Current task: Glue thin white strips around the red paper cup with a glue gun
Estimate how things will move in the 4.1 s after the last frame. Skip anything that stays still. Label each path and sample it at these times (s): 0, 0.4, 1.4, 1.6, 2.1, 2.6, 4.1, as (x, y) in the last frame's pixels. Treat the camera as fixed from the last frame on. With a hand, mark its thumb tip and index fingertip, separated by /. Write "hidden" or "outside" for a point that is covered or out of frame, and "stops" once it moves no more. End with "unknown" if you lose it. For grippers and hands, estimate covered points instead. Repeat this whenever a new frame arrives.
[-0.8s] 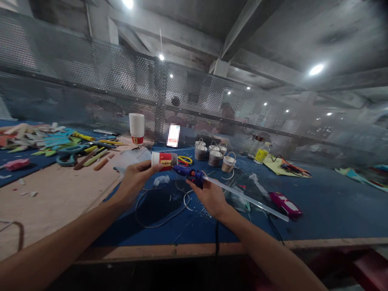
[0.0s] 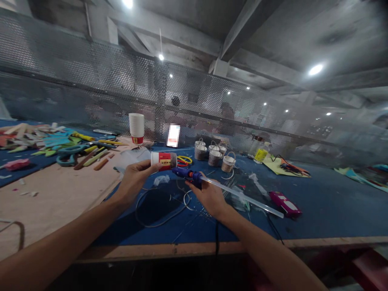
red and white paper cup: (162, 161) (162, 162) (165, 165) (165, 165) (164, 164) (169, 171) (173, 176)
blue hot glue gun: (191, 175) (195, 170) (210, 172) (210, 173) (215, 179) stops
right hand: (187, 182)/(192, 179) (186, 178)/(190, 186) (210, 171)/(216, 183) (211, 172)/(216, 180) (173, 179)/(176, 178) (179, 171)/(180, 173) (182, 168)/(185, 172)

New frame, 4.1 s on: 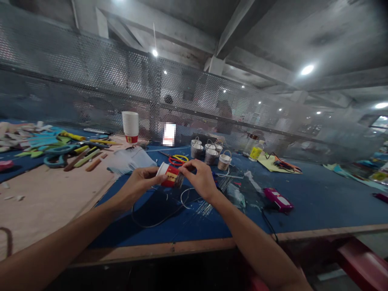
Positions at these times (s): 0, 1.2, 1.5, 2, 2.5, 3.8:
red and white paper cup: (170, 175) (172, 177) (170, 171) (169, 171) (164, 165) (161, 165)
blue hot glue gun: (215, 178) (215, 178) (215, 178) (215, 178) (215, 178) (203, 156)
left hand: (172, 176)/(173, 174) (172, 179)/(175, 177) (170, 174)/(171, 173) (169, 173)/(171, 169) (165, 168)/(168, 165) (161, 165)/(163, 164)
right hand: (178, 168)/(181, 171) (182, 165)/(183, 171) (191, 156)/(185, 166) (178, 172)/(180, 166) (175, 176)/(176, 169) (202, 165)/(203, 166)

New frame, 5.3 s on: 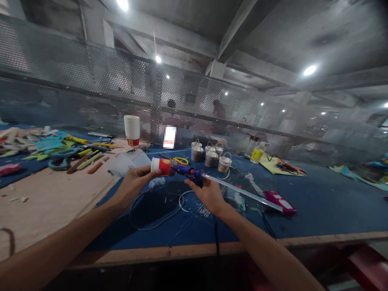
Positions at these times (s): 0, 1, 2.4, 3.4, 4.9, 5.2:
right hand: (185, 181)/(188, 174) (186, 181)/(190, 175) (185, 184)/(191, 181) (185, 186)/(190, 183) (186, 183)/(191, 181) (189, 175)/(193, 178)

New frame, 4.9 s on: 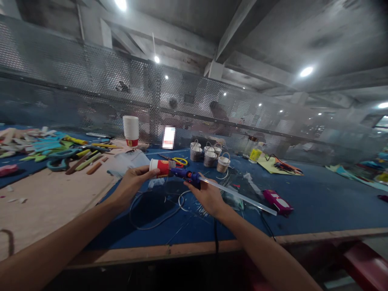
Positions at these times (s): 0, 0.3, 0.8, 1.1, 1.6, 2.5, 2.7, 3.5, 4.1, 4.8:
red and white paper cup: (161, 168) (162, 168) (161, 168) (160, 168) (158, 165) (171, 155) (171, 159) (176, 167) (177, 169) (178, 170)
blue hot glue gun: (190, 175) (196, 168) (202, 164) (205, 167) (208, 171) (211, 179) stops
long thin grey-white strip: (142, 229) (142, 229) (142, 229) (142, 229) (142, 229) (143, 229) (143, 225) (155, 217) (157, 215) (161, 213)
left hand: (163, 169)/(164, 169) (164, 170)/(165, 170) (160, 169)/(162, 169) (160, 170)/(160, 168) (157, 167)/(156, 167) (172, 156)/(172, 156) (172, 160)/(172, 160) (176, 167)/(178, 167) unknown
right hand: (185, 183)/(190, 181) (188, 175)/(192, 178) (199, 168)/(198, 175) (201, 170)/(202, 178) (208, 173)/(213, 180) (173, 170)/(173, 171) (180, 169)/(181, 171) (184, 164)/(185, 167) stops

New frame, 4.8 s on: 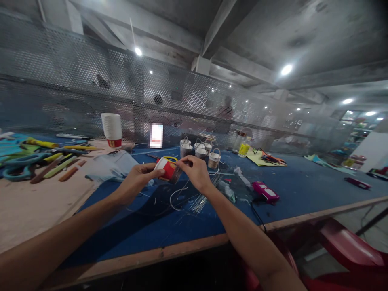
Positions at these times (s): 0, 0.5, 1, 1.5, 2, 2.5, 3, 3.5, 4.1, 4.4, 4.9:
red and white paper cup: (167, 170) (168, 170) (167, 168) (162, 165) (159, 164) (154, 159) (156, 162) stops
blue hot glue gun: (202, 176) (202, 176) (202, 176) (202, 176) (202, 176) (202, 176) (199, 173) (200, 149) (191, 161) (189, 165) (187, 166)
long thin grey-white strip: (152, 216) (153, 214) (164, 190) (172, 165) (169, 167) (164, 160) (166, 163) stops
left hand: (167, 170)/(169, 171) (167, 170)/(170, 171) (166, 168)/(169, 168) (160, 162)/(163, 163) (160, 162)/(160, 164) (154, 158)/(154, 159) (154, 159)/(156, 160) (155, 161)/(156, 161) stops
right hand: (176, 162)/(178, 165) (176, 162)/(178, 165) (182, 155)/(179, 164) (171, 167)/(173, 161) (174, 164)/(176, 163) (185, 168)/(189, 170) (202, 176)/(210, 182) (199, 158)/(198, 159) (183, 169)/(182, 173) (181, 173)/(181, 169) (180, 174)/(183, 169)

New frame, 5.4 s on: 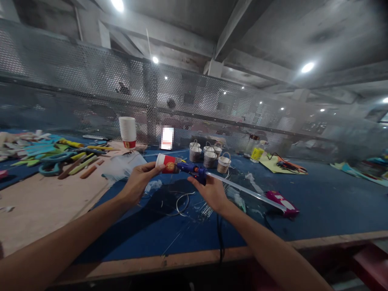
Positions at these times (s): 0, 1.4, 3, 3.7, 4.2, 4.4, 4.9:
blue hot glue gun: (195, 171) (193, 172) (191, 176) (191, 176) (198, 164) (202, 162) (207, 169)
right hand: (189, 177)/(192, 173) (188, 180)/(193, 175) (187, 184)/(191, 180) (187, 183)/(192, 179) (196, 169)/(198, 175) (200, 166)/(200, 173) (205, 172)/(216, 181)

